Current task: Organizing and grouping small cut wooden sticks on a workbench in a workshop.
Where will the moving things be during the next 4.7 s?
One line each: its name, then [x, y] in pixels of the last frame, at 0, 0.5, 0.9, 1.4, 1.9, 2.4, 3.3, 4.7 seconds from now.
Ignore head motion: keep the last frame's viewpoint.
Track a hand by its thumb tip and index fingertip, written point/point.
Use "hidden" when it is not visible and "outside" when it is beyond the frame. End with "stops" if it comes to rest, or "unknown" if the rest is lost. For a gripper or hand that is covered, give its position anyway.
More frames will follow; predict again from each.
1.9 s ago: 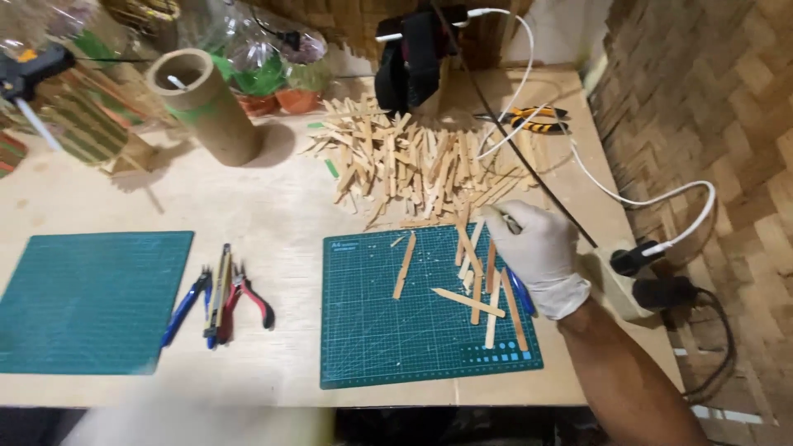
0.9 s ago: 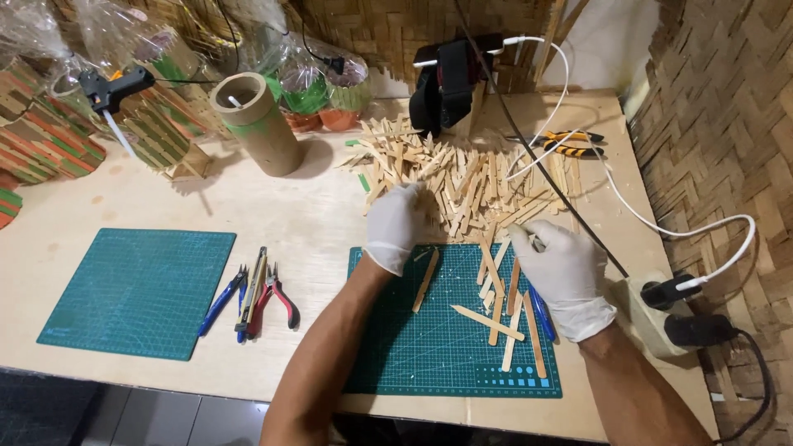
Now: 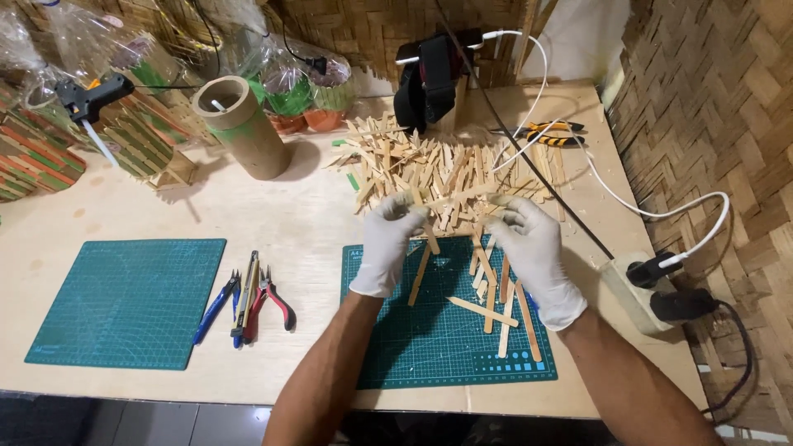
thin split wooden stick: hidden hidden hidden [439, 225] [441, 227] [419, 221] hidden [306, 255]
left hand: [434, 206]/[420, 194] [443, 228]/[441, 211] [428, 220]/[427, 210] [438, 221]/[440, 214] [437, 224]/[438, 216] [420, 217]/[423, 215] [455, 239]/[456, 233] [405, 215]/[411, 213]
right hand: [484, 218]/[489, 199] [470, 188]/[469, 194] [472, 170]/[471, 168] [445, 202]/[444, 187] [439, 204]/[440, 188] [454, 197]/[448, 191] [463, 193]/[458, 191] [470, 210]/[466, 192]

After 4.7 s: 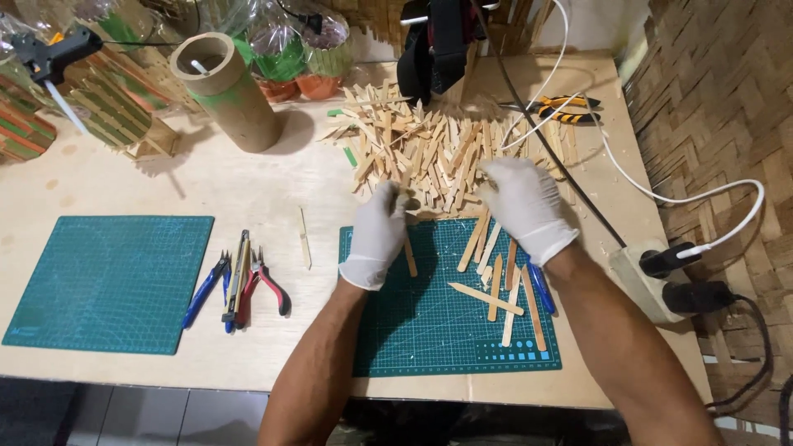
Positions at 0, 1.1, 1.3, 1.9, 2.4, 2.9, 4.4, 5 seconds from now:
bundle of wooden sticks: [399, 188] [409, 208] [417, 211] [402, 199] [393, 196] [399, 193] [401, 196] [410, 203]
left hand: [410, 196]/[416, 194] [415, 201]/[424, 192] [418, 201]/[426, 191] [402, 185]/[410, 174] [390, 182]/[393, 193] [402, 185]/[422, 182] [410, 193]/[420, 196] [418, 192]/[425, 195]
right hand: [478, 191]/[475, 172] [473, 167]/[469, 161] [442, 211]/[435, 203] [420, 212]/[418, 208] [481, 179]/[470, 173] [484, 155]/[475, 151] [452, 195]/[444, 193] [438, 210]/[420, 205]

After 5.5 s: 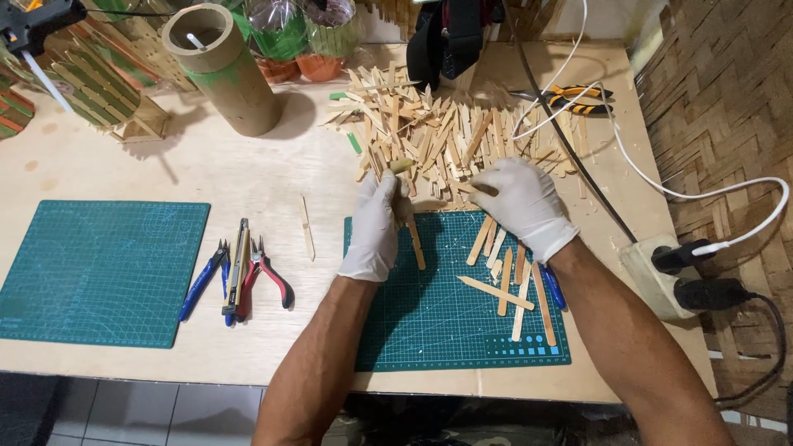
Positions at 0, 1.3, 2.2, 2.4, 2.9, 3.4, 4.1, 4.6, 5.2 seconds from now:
bundle of wooden sticks: [388, 186] [401, 190] [406, 186] [423, 190] [405, 183] [404, 181] [398, 185] stops
left hand: [391, 169]/[405, 162] [407, 176]/[416, 177] [410, 176]/[427, 172] [425, 179]/[439, 182] [413, 177]/[423, 183] [413, 176]/[425, 178] [404, 170]/[405, 178] [406, 169]/[412, 180] [407, 173]/[415, 182]
right hand: [473, 194]/[472, 186] [465, 201]/[463, 194] [463, 191]/[456, 187] [442, 213]/[439, 210] [466, 187]/[482, 175] [503, 163]/[500, 165] [489, 185]/[491, 177] [494, 177]/[491, 178] [444, 198]/[443, 185]

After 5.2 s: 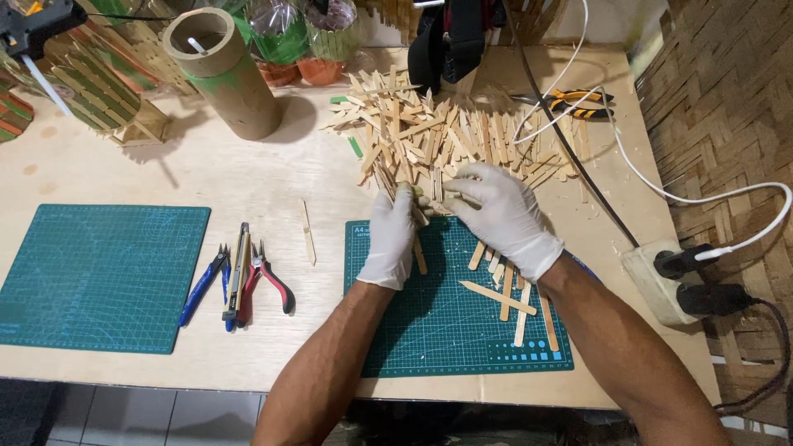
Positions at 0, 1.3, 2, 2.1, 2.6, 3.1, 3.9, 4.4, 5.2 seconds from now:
bundle of wooden sticks: [399, 192] [391, 182] [386, 187] [387, 186] [398, 183] [406, 180] [474, 206] [619, 139] [767, 129]
left hand: [408, 177]/[416, 186] [403, 162]/[411, 165] [393, 176]/[392, 174] [395, 175]/[401, 179] [412, 176]/[415, 183] [431, 180]/[432, 167] [494, 242]/[493, 229] [446, 202]/[425, 198] [393, 188]/[399, 205]
right hand: [445, 203]/[445, 190] [443, 206]/[432, 195] [462, 206]/[463, 187] [470, 205]/[470, 185] [523, 165]/[513, 153] [450, 202]/[449, 190] [437, 191]/[434, 201] [601, 104]/[571, 136] [749, 91]/[692, 137]

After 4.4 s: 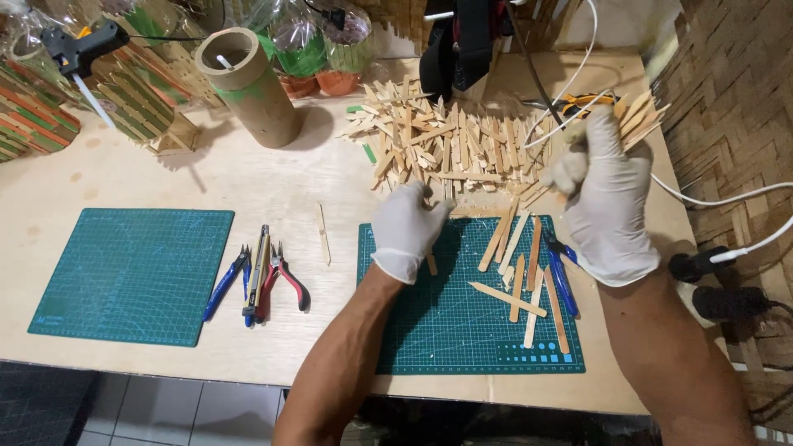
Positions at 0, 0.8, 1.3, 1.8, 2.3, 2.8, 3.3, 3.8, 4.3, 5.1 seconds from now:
bundle of wooden sticks: [616, 139] [754, 124] [710, 121] [714, 131] [514, 176] [516, 172] [506, 185] [535, 195] [546, 191] [490, 253]
pale flat wooden stick: hidden [427, 187] [332, 152] [342, 158] [338, 169] [338, 169] [340, 156] [342, 146] [369, 152] [464, 163]
left hand: [454, 204]/[434, 200] [402, 190]/[407, 206] [325, 160]/[324, 182] [351, 175]/[337, 183] [504, 232]/[498, 194] [475, 214]/[463, 196] [359, 175]/[341, 176] [342, 168]/[334, 174] [364, 175]/[359, 171] [447, 183]/[446, 185]
right hand: [596, 105]/[570, 137] [732, 88]/[683, 134] [681, 96]/[657, 144] [689, 96]/[655, 145] [508, 151]/[491, 166] [509, 144]/[488, 182] [486, 164]/[498, 212] [517, 175]/[520, 212] [522, 171]/[526, 200] [467, 251]/[479, 237]

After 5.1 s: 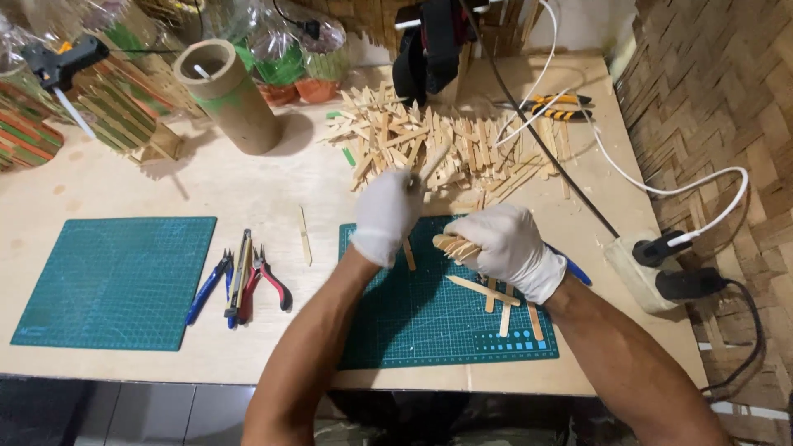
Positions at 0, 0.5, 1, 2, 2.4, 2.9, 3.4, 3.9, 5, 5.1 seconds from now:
bundle of wooden sticks: [461, 249] [471, 236] [470, 213] [435, 231] [431, 215] [386, 205] [383, 204] [405, 215] [383, 218] [379, 213]
pale flat wooden stick: [432, 164] [463, 113] hidden hidden hidden hidden hidden hidden hidden hidden
left hand: [422, 186]/[422, 188] [461, 124]/[446, 119] [462, 216]/[466, 200] [424, 201]/[437, 200] [429, 205]/[426, 179] [385, 189]/[391, 181] [369, 183]/[388, 180] [394, 190]/[416, 183] [387, 183]/[393, 196] [382, 187]/[385, 197]
right hand: [438, 247]/[451, 234] [449, 231]/[465, 225] [443, 217]/[464, 235] [442, 229]/[426, 248] [440, 220]/[426, 233] [440, 215]/[434, 208] [471, 178]/[471, 164] [477, 166]/[474, 161] [405, 244]/[406, 231] [422, 226]/[421, 217]

